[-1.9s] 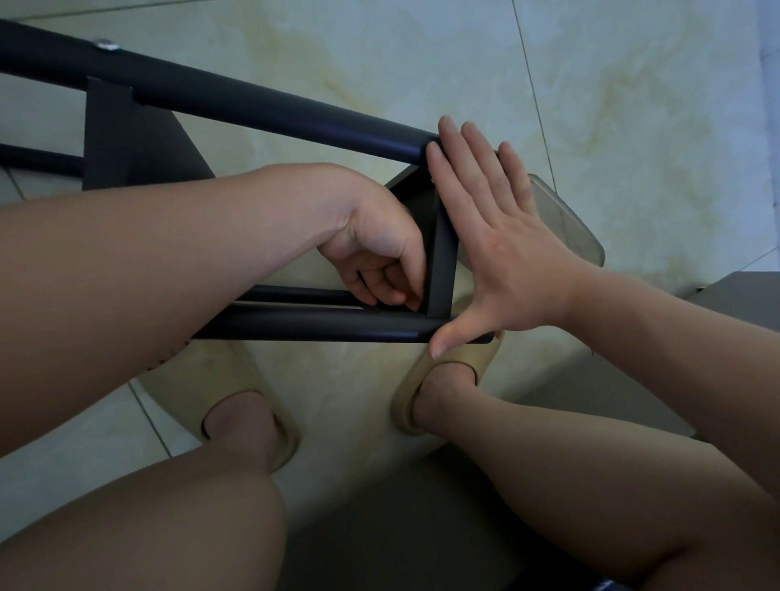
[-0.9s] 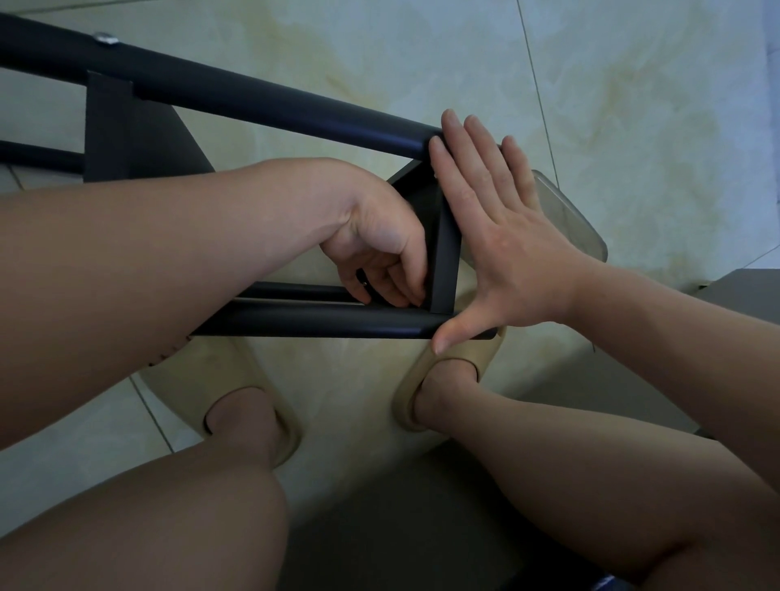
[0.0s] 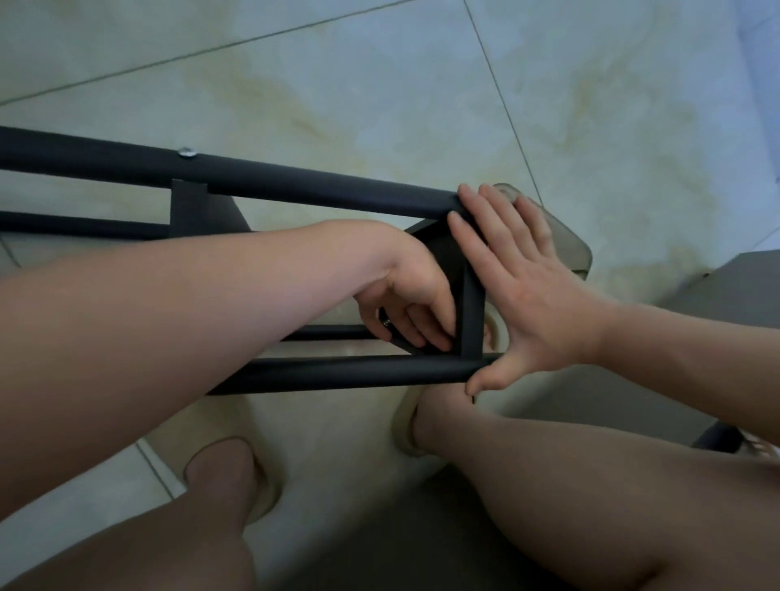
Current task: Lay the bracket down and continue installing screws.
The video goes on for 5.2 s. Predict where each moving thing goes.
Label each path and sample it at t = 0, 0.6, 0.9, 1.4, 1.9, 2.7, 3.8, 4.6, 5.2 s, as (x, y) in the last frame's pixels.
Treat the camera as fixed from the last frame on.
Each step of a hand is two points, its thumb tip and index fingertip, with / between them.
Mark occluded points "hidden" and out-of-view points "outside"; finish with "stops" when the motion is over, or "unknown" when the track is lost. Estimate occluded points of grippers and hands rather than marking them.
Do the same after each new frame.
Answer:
black metal shelf rack: (207, 219) (209, 224) (205, 224) (196, 219) (193, 218) stops
left hand: (451, 336)/(455, 345) (443, 344)/(459, 347) (444, 338)/(453, 345) (437, 331)/(457, 334) (438, 331)/(454, 337) (439, 329)/(454, 339) (440, 327)/(451, 335) (432, 330)/(446, 331) (432, 329)/(445, 331)
right hand: (449, 375)/(452, 211) (452, 376)/(454, 212) (448, 371)/(446, 206) (445, 359)/(440, 194) (443, 359)/(438, 192) stops

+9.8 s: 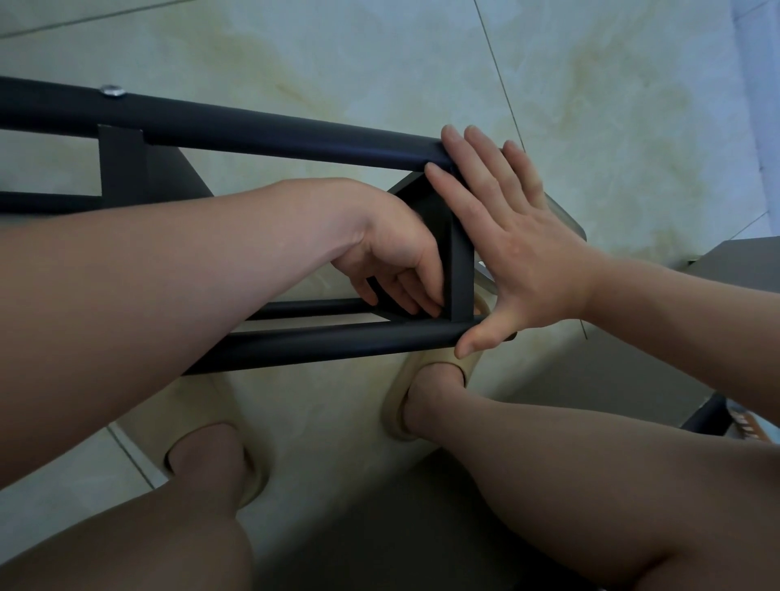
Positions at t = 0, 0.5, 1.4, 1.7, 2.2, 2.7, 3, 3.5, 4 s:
black metal shelf rack: (154, 180) (152, 179) (152, 180) (151, 179) (150, 179) (149, 180) (147, 180) (138, 161) (144, 152)
left hand: (432, 310)/(444, 317) (430, 310)/(442, 324) (435, 308)/(442, 311) (427, 310)/(441, 317) (427, 310)/(440, 315) (428, 309)/(440, 314) (434, 307)/(442, 312) (432, 293)/(439, 307) (429, 308)/(440, 321)

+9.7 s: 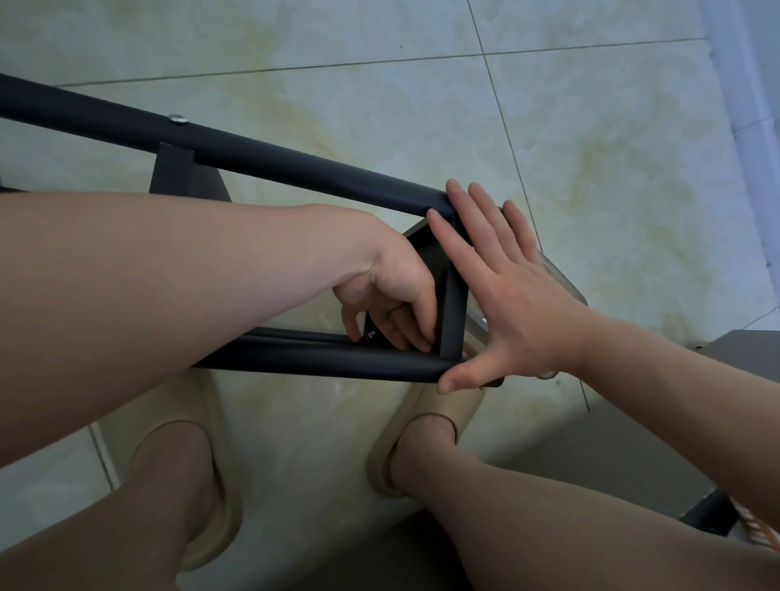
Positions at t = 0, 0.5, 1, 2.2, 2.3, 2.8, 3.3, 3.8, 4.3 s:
black metal shelf rack: (191, 183) (190, 183) (188, 178) (190, 178) (190, 178) (187, 166) (182, 137) (201, 173) (112, 136)
left hand: (422, 349)/(434, 357) (423, 348)/(432, 363) (428, 345)/(434, 361) (423, 348)/(431, 360) (425, 347)/(435, 355) (410, 334)/(409, 335) (395, 300)/(364, 277) (340, 287)/(365, 246) (200, 202)/(272, 169)
right hand: (421, 379)/(432, 212) (419, 378)/(431, 211) (418, 380)/(428, 211) (420, 376)/(429, 209) (419, 376)/(428, 209) (426, 372)/(430, 206) (437, 352)/(459, 177) (462, 259)/(501, 211) (385, 180)/(426, 179)

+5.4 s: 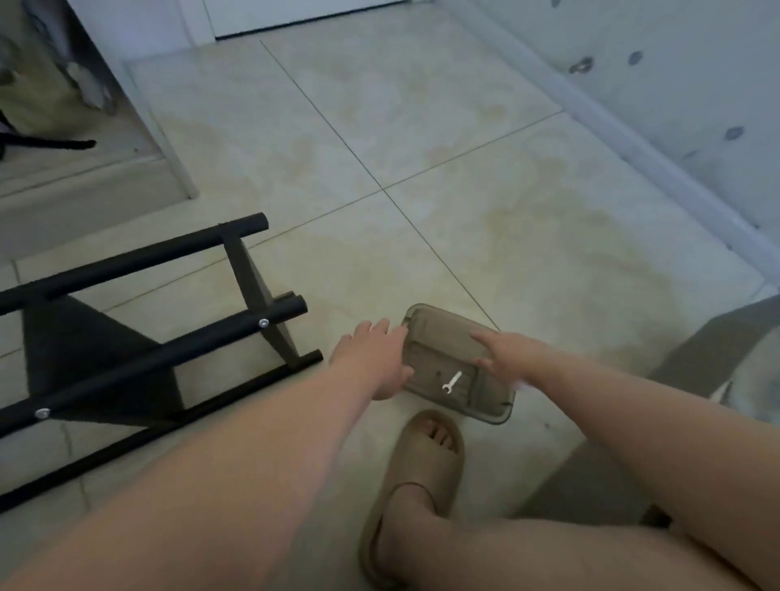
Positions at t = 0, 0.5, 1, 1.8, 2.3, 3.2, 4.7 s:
black metal shelf rack: (97, 359) (97, 359) (97, 359) (97, 359) (97, 359) (114, 337) (168, 345)
small silver wrench: (452, 383) (457, 395) (447, 377) (417, 326) (208, 478) (156, 346) (244, 452)
left hand: (412, 363)/(401, 325) (403, 340)/(403, 348) (405, 342)/(401, 356) (346, 346)/(349, 347) (194, 461)/(207, 472) (141, 357)/(151, 369) (226, 441)/(226, 449)
right hand: (473, 356)/(470, 328) (454, 383)/(439, 369) (465, 390)/(455, 379) (437, 324)/(434, 325) (260, 459)/(246, 476) (284, 329)/(279, 287) (282, 537)/(306, 367)

